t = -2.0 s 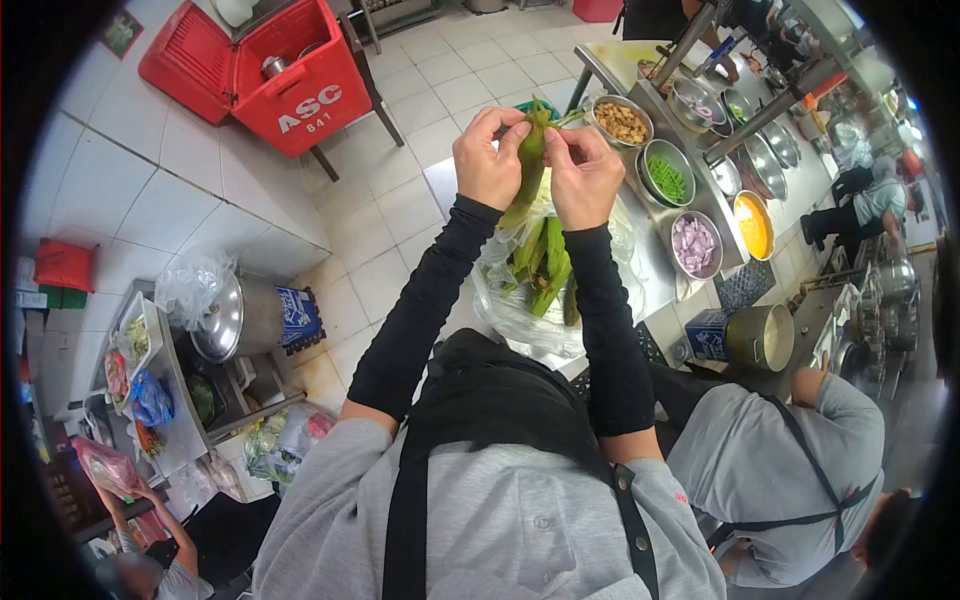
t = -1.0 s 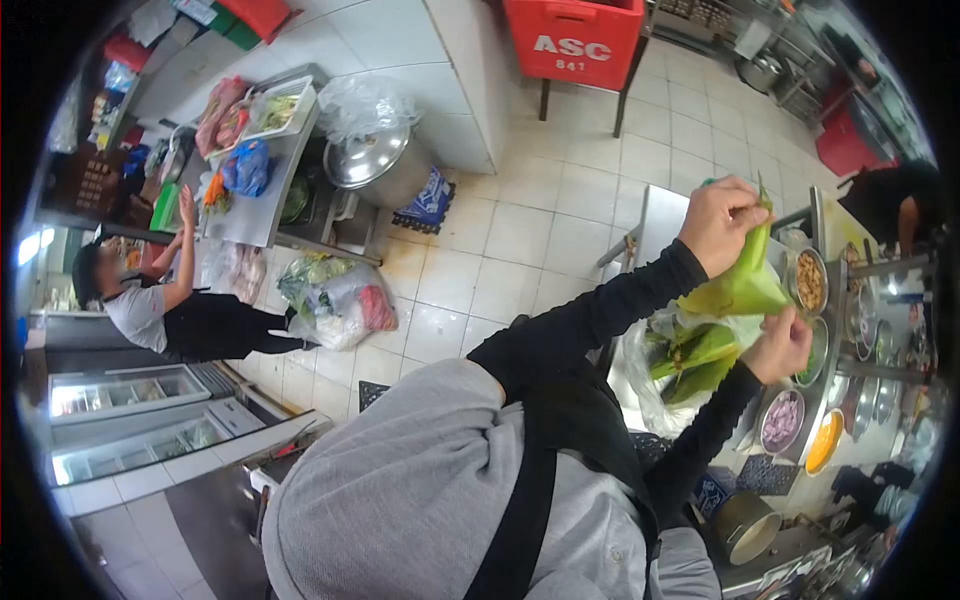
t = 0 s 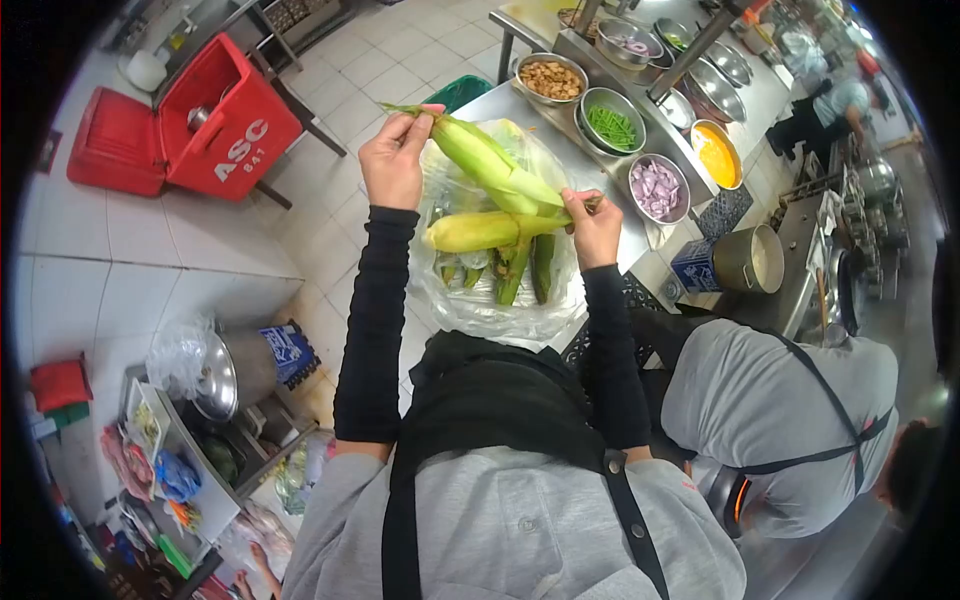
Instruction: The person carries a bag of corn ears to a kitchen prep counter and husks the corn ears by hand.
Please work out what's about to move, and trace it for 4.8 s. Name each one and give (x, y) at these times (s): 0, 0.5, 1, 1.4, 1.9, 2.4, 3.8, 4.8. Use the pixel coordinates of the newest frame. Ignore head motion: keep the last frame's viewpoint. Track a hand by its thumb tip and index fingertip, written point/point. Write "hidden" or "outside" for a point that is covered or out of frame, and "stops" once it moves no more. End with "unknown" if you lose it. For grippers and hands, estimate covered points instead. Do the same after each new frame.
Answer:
ear of corn with green husk: (480, 157) (493, 142) (517, 159) (487, 140) (498, 169) (506, 183) (463, 151) (513, 177)
curled yellow-green corn husk: (477, 231) (466, 233) (489, 252) (502, 285) (523, 293) (508, 301) stops
left hand: (426, 117)/(438, 112) (482, 82)/(491, 83) (495, 92)/(506, 89) (463, 72)/(476, 67) (484, 109)/(496, 108) (503, 138)/(495, 111) (395, 92)/(395, 82) (504, 127)/(514, 121)
right hand: (566, 191)/(568, 201) (502, 183)/(523, 188) (549, 231)/(560, 216) (562, 273)/(562, 266) (579, 274)/(574, 257) (514, 164)/(524, 152) (555, 246)/(564, 255) (525, 145)/(526, 148)

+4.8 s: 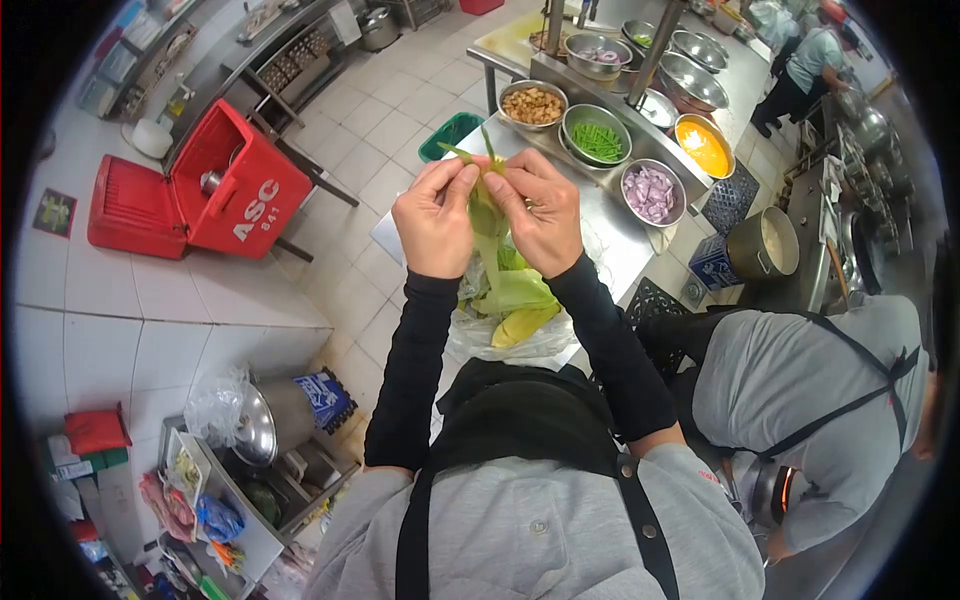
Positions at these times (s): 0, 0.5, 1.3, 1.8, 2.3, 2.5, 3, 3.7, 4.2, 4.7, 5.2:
ear of corn with green husk: (486, 210) (474, 217) (519, 200) (480, 208) (479, 225) (499, 251) (528, 231) (514, 250) (522, 292) (550, 270) (512, 308)
left hand: (470, 166)/(479, 159) (427, 189)/(436, 183) (465, 161)/(479, 158) (451, 163)/(467, 165) (426, 164)/(437, 161) (428, 178)/(432, 174) (418, 186)/(414, 189) (491, 220)/(484, 233) (439, 202)/(441, 214) (470, 197)/(456, 187) (478, 185)/(467, 207)
right hand: (490, 179)/(493, 182) (556, 203)/(555, 219) (503, 232)/(542, 172) (469, 208)/(495, 195) (463, 245)/(479, 216) (481, 265)/(501, 236) (512, 230)/(536, 204) (483, 259)/(507, 229) (495, 289)/(505, 278) (529, 274)/(535, 258) (499, 336)/(497, 325)

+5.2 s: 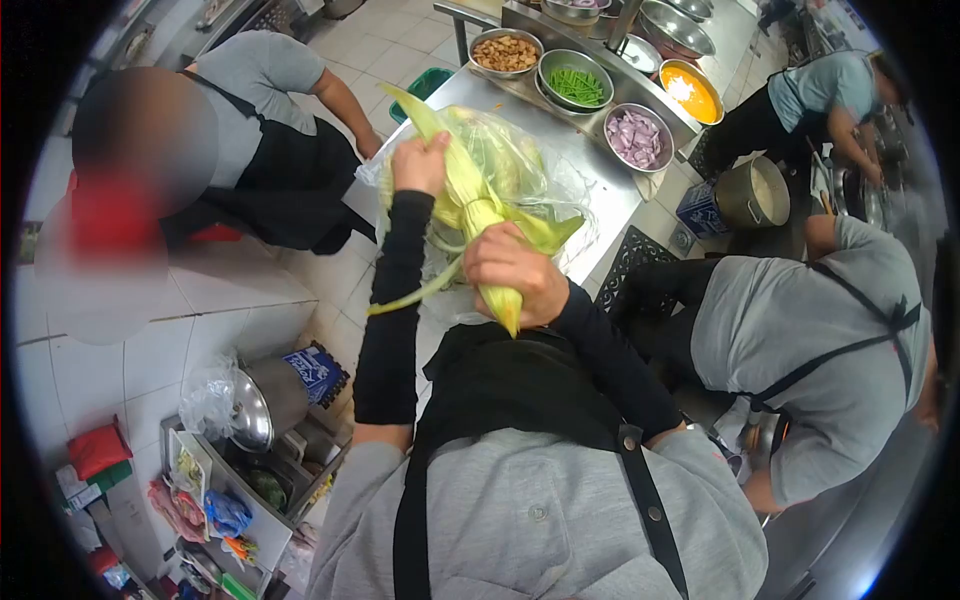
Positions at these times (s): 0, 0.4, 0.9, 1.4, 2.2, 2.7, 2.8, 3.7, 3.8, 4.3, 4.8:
ear of corn with green husk: (494, 262) (530, 160) (484, 168) (508, 189) (523, 229) (518, 269) (509, 261) (494, 261) (483, 256) (494, 274) (487, 264)
left hand: (449, 135)/(439, 159) (460, 165)/(452, 139) (465, 154)/(464, 140) (500, 169)/(499, 163) (512, 207)/(511, 202) (498, 239)/(510, 208) (476, 222)/(487, 194) (480, 206)/(484, 185) (490, 235)/(493, 219) (486, 256)/(494, 245) (469, 238)/(474, 234)
right hand: (481, 293)/(477, 281) (500, 168)/(515, 158) (460, 185)/(473, 143) (487, 206)/(494, 166) (526, 242)/(540, 207) (513, 293)/(536, 273) (500, 293)/(522, 275) (515, 287)/(515, 285) (523, 294)/(516, 294) (490, 276)/(509, 262) (529, 264)/(533, 268)

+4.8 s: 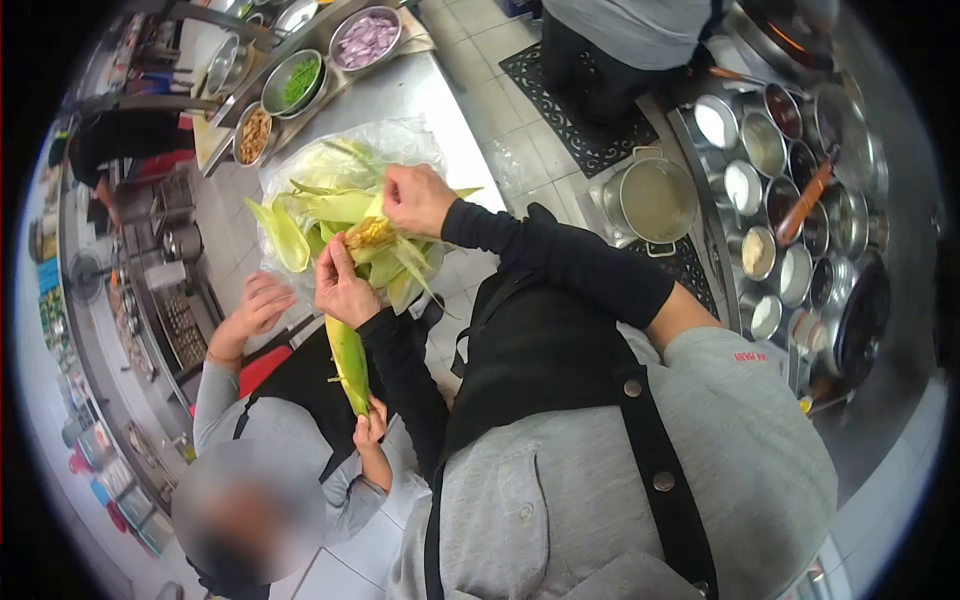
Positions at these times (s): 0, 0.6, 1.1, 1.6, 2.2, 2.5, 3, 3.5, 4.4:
ear of corn with green husk: (367, 235) (371, 222) (374, 206) (357, 206) (386, 231) (391, 226) (389, 225) (381, 225) (278, 229)
left hand: (333, 244)/(337, 237) (369, 236)/(348, 238) (391, 256)/(385, 260) (376, 188)/(347, 192) (383, 221)/(365, 223) (401, 226)/(372, 220) (395, 244)/(370, 229) (380, 242)/(363, 238) (270, 253)/(264, 251)
right hand: (387, 197)/(395, 193) (394, 185)/(384, 178) (404, 169)/(396, 172) (388, 191)/(376, 187) (437, 187)/(435, 182) (435, 173)/(426, 171) (427, 216)/(394, 197) (413, 232)/(382, 214) (287, 244)/(276, 221)

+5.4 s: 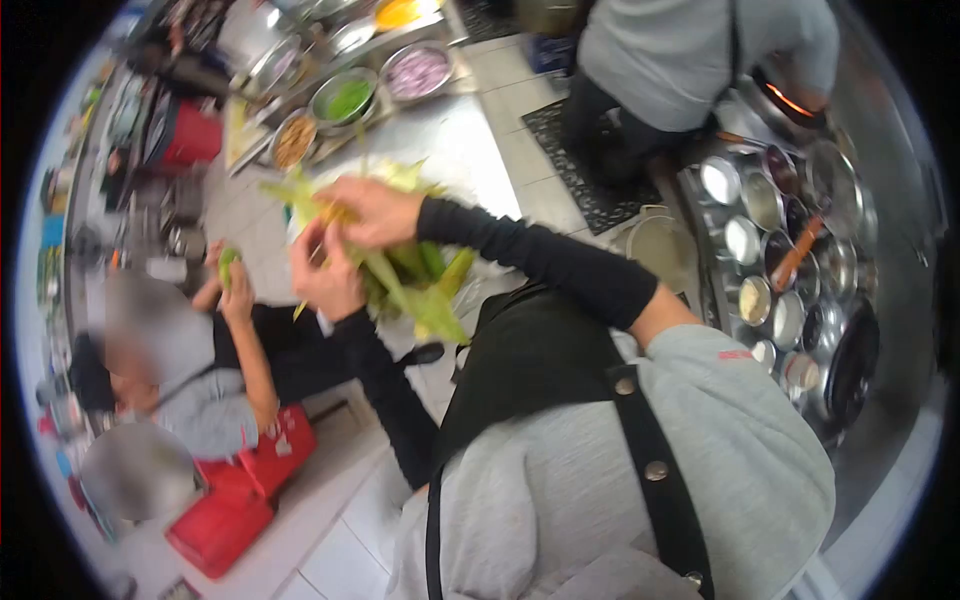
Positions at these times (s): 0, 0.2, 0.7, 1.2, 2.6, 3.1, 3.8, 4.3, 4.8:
ear of corn with green husk: (338, 214) (345, 224) (348, 212) (346, 220) (435, 211) (436, 213) (446, 217) (444, 218) (438, 224)
left hand: (332, 225)/(319, 220) (329, 231)/(323, 228) (327, 241)/(321, 251) (327, 276)/(306, 262) (430, 241)/(417, 206) (442, 215)/(426, 194) (414, 218)/(409, 221) (412, 230)/(401, 231) (390, 255)/(386, 263)
right hand: (342, 230)/(317, 200) (350, 237)/(328, 206) (342, 224)/(339, 203) (341, 227)/(341, 200) (438, 220)/(432, 193) (442, 224)/(431, 199) (448, 233)/(441, 203) (438, 240)/(441, 208) (435, 242)/(442, 208)

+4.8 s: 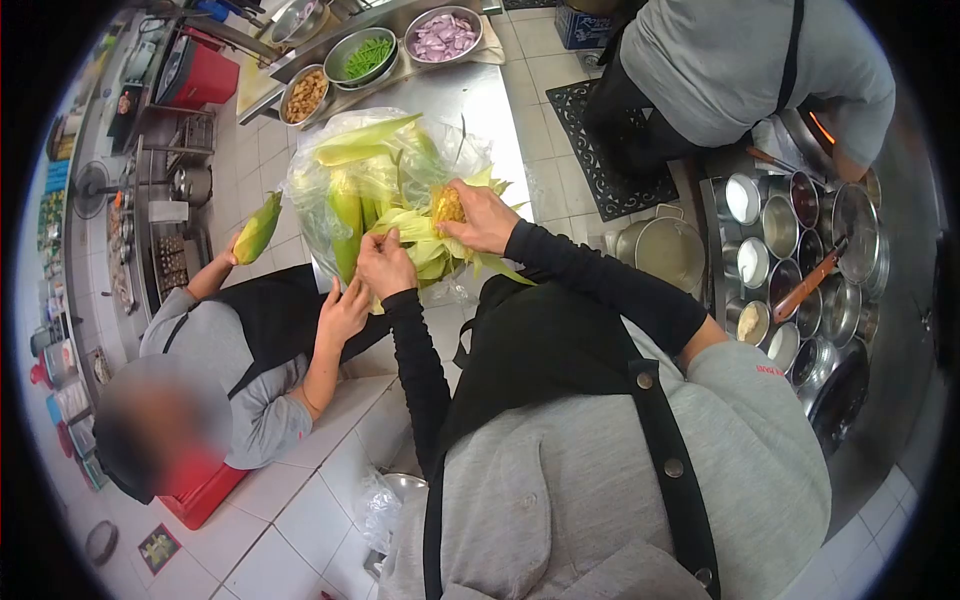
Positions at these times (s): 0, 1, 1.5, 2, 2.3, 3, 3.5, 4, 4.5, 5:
ear of corn with green husk: (447, 207) (433, 180) (413, 198) (410, 203) (394, 202) (373, 209) (288, 220) (321, 207) (353, 212) (354, 215)
left hand: (394, 234)/(389, 240) (438, 214)/(407, 172) (435, 215)/(405, 197) (435, 217)/(405, 202) (421, 212)/(389, 211) (408, 214)/(376, 209) (321, 220)/(297, 215) (336, 207)/(317, 211) (369, 203)/(346, 206) (372, 198)/(347, 214)
right hand: (442, 228)/(453, 191) (445, 197)/(425, 152) (431, 215)/(388, 179) (439, 214)/(418, 177) (428, 220)/(411, 179) (424, 215)/(424, 186) (378, 184)/(382, 179) (410, 191)/(420, 189) (406, 210)/(411, 200) (427, 226)/(428, 222)

